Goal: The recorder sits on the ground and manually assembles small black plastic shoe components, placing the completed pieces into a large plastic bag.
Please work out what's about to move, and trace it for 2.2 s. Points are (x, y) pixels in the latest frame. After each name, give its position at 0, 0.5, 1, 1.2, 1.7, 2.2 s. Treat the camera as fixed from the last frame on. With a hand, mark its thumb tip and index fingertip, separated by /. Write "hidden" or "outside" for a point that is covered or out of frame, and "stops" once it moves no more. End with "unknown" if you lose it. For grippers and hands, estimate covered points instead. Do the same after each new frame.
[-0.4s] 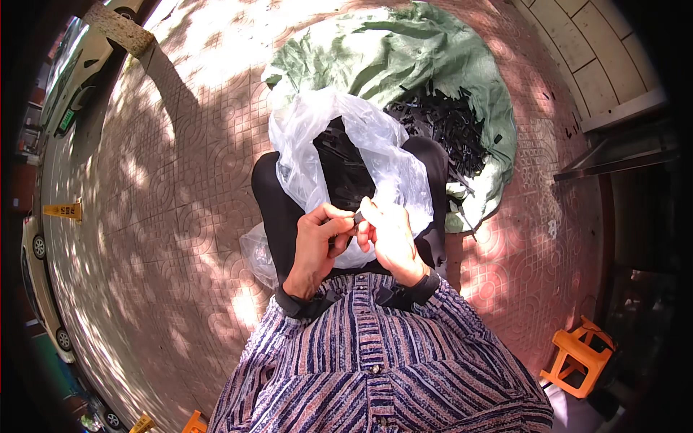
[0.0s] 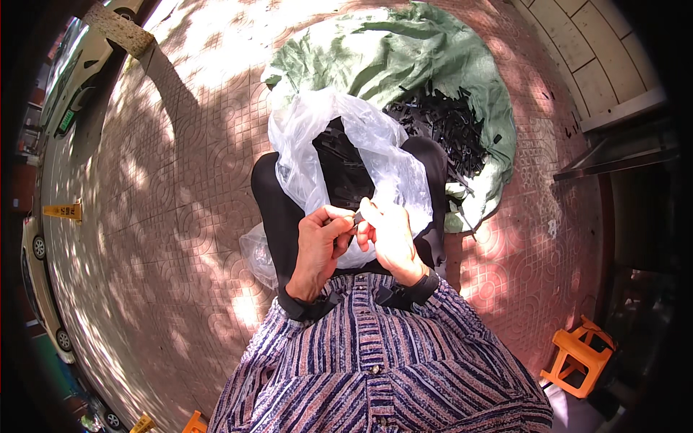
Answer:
left hand: (348, 218)/(350, 217) (351, 220)/(351, 217) (330, 217)/(338, 214) (335, 222)/(341, 215) (348, 223)/(348, 217) (356, 227)/(353, 221)
right hand: (366, 200)/(363, 221) (359, 206)/(358, 221) (345, 234)/(344, 217) (354, 225)/(357, 210) (358, 219)/(355, 221) (363, 213)/(361, 221)

